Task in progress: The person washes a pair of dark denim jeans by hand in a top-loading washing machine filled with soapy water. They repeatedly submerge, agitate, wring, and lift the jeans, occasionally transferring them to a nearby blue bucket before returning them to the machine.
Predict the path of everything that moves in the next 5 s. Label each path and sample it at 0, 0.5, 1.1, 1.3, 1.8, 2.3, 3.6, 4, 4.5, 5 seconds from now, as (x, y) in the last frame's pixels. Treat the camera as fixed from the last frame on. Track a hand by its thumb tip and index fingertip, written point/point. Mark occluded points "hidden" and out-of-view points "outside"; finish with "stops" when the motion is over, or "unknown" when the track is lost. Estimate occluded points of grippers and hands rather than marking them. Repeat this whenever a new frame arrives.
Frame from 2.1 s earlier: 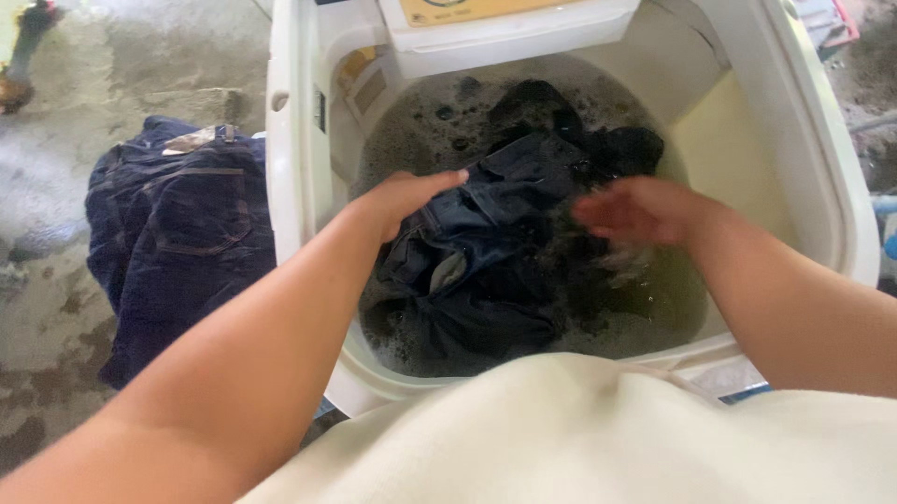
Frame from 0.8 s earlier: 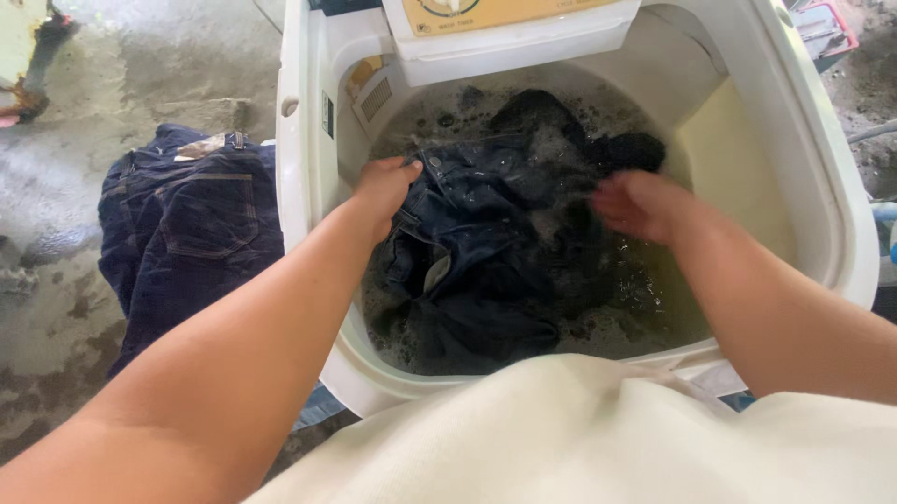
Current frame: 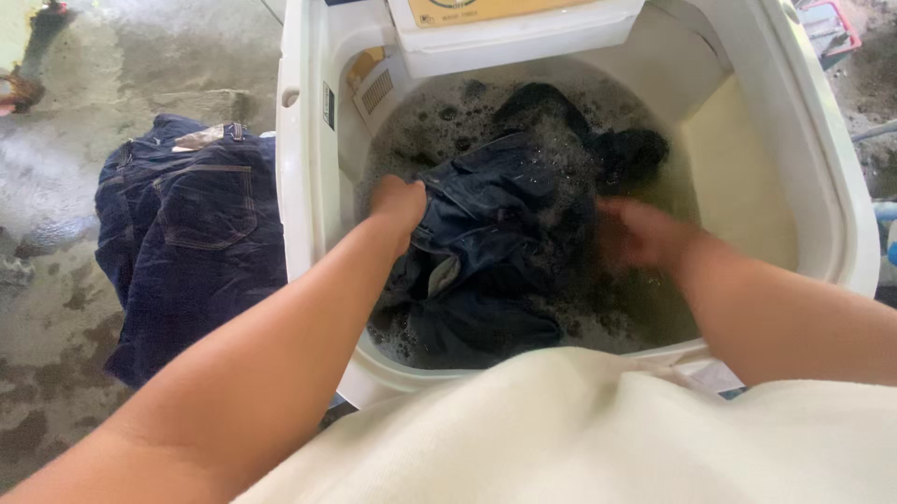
wet dark denim jeans: (498, 231) (501, 235) (491, 232) (491, 229) (484, 232) (486, 252) (489, 222) (491, 212) (495, 219) (503, 235)
left hand: (420, 183)/(408, 190) (424, 183)/(420, 181) (429, 158)/(429, 155) (432, 154)/(431, 150) (426, 155)/(434, 158) (470, 188)/(472, 198) (524, 198)/(525, 195) (521, 194)/(517, 210) (516, 193)/(528, 209) (486, 181)/(490, 198)
right hand: (600, 211)/(591, 217) (619, 198)/(596, 207) (604, 161)/(575, 165) (604, 174)/(593, 180) (631, 184)/(616, 189) (491, 251)/(501, 182) (541, 195)/(538, 230) (544, 212)/(538, 224) (542, 221)/(545, 243) (536, 229)/(546, 250)

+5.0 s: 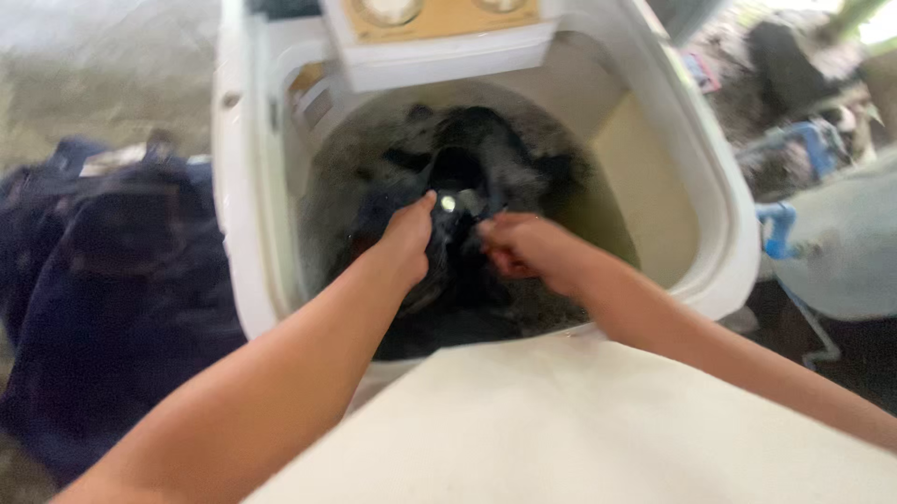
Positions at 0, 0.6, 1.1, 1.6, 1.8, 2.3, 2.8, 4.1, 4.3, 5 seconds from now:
wet dark denim jeans: (446, 235) (446, 243) (456, 207) (434, 267) (439, 269) (472, 209) (526, 219) (519, 258) (501, 234) (454, 218)
left hand: (427, 188)/(432, 205) (373, 155)/(363, 196) (454, 279)/(432, 226) (437, 291)/(414, 301) (438, 308)/(413, 305) (483, 253)/(457, 248) (454, 177)/(450, 169) (509, 187)/(541, 217) (473, 135)/(459, 154) (428, 303)/(423, 242)
right hand: (475, 225)/(485, 244) (612, 151)/(605, 160) (453, 194)/(489, 165) (451, 246)/(476, 261) (459, 252)/(479, 263) (526, 169)/(498, 172) (590, 89)/(594, 96) (548, 140)/(546, 169) (614, 98)/(619, 117) (463, 242)/(466, 214)

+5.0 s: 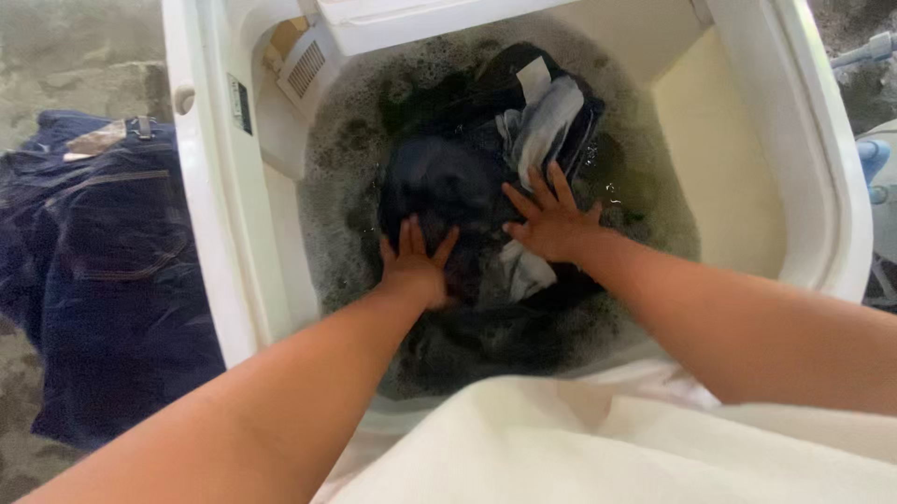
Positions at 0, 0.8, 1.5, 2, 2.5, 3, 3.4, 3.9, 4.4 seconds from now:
wet dark denim jeans: (491, 196) (483, 206) (542, 238) (498, 308) (513, 281) (486, 264) (517, 245) (515, 288) (521, 257)
left hand: (462, 305)/(452, 227) (499, 322)/(490, 312) (483, 91)/(531, 93) (506, 175)/(552, 170) (524, 215)/(542, 257) (406, 144)/(435, 168) (388, 133)/(440, 158) (535, 211)/(563, 248) (498, 182)/(540, 192)
right hand: (503, 229)/(505, 188) (543, 270)/(506, 236) (698, 46)/(606, 73) (491, 190)/(488, 226) (566, 117)/(562, 147) (527, 287)/(526, 239) (580, 170)/(593, 172) (527, 173)/(550, 151) (593, 133)/(574, 164)

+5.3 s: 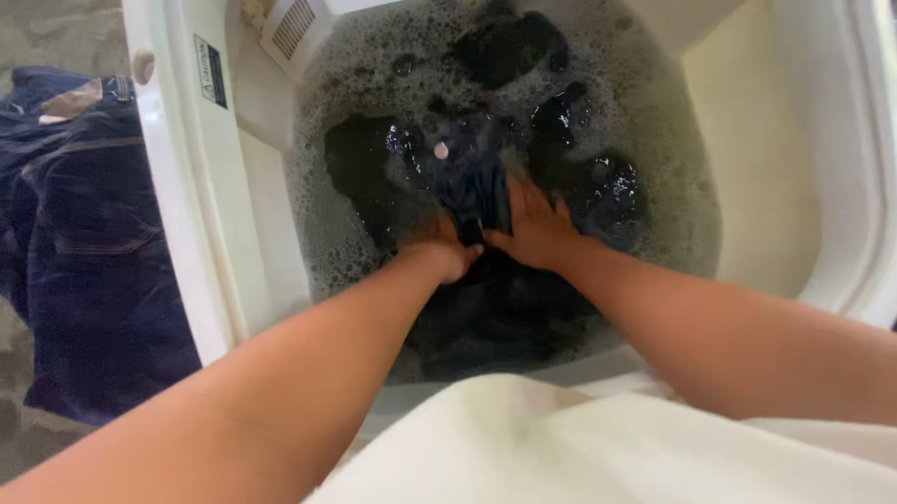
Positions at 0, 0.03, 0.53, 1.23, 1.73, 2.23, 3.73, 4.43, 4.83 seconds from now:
wet dark denim jeans: (491, 210) (490, 210) (488, 228) (548, 274) (547, 225) (472, 260) (529, 270) (553, 265) (545, 244)
left hand: (482, 245)/(439, 206) (481, 251)/(442, 215) (429, 199)/(425, 208) (514, 191)/(548, 200) (526, 161)/(514, 152) (356, 139)/(395, 154) (527, 114)/(550, 118) (524, 159)/(556, 167) (526, 152)/(562, 177)
right hand: (485, 235)/(512, 165) (485, 240)/(511, 172) (506, 208)/(526, 184) (561, 196)/(542, 221) (618, 163)/(653, 108) (523, 240)/(524, 193) (565, 247)/(496, 112) (643, 70)/(623, 156) outside/(600, 50)

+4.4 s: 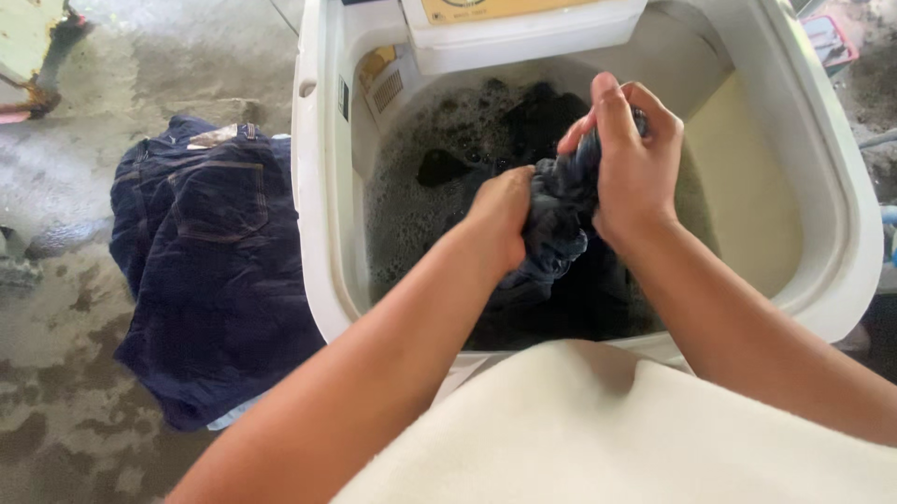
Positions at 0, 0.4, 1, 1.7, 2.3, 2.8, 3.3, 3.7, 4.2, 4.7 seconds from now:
wet dark denim jeans: (558, 231) (553, 231) (525, 240) (512, 271) (517, 260) (539, 246) (614, 229) (569, 244) (544, 274) (554, 287)
left hand: (539, 173)/(561, 178) (541, 166)/(566, 185) (518, 268)/(491, 233) (484, 281)/(474, 276) (485, 183)/(489, 206) (396, 118)/(439, 133) (548, 140)/(594, 160) (548, 164)/(580, 183) (534, 180)/(560, 201) (519, 205)/(536, 227)
right hand: (602, 86)/(596, 132) (601, 70)/(587, 100) (520, 244)/(555, 176) (516, 280)/(526, 276) (564, 271)/(568, 260) (634, 195)/(625, 208) (725, 14)/(664, 91) (605, 124)/(603, 178) (544, 170)/(530, 194) (503, 206)/(496, 225)

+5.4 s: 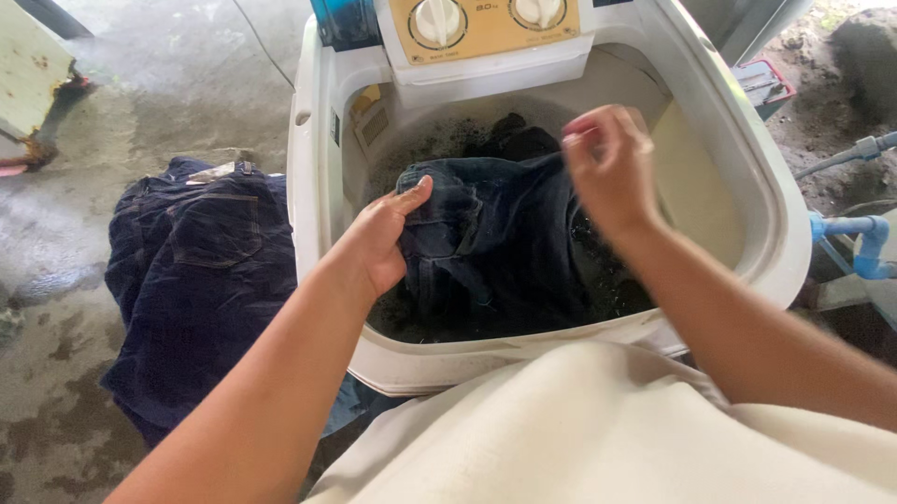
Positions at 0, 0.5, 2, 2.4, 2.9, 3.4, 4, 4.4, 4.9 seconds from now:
wet dark denim jeans: (498, 245) (478, 261) (508, 257) (521, 244) (531, 215) (519, 236) (504, 238) (522, 231) (498, 225)
left hand: (428, 179)/(442, 191) (424, 166)/(438, 196) (516, 199)/(531, 214) (521, 192)/(541, 205) (451, 125)/(455, 159) (480, 289)/(441, 270) (458, 237)/(457, 231) (438, 169)/(442, 157) (429, 158)/(420, 131)
right hand: (574, 138)/(573, 137) (510, 260)/(520, 244) (509, 151)/(518, 173) (494, 167)/(505, 191) (586, 93)/(609, 113) (526, 277)/(541, 230) (556, 225)/(552, 234) (556, 168)/(537, 183) (587, 237)/(584, 245)

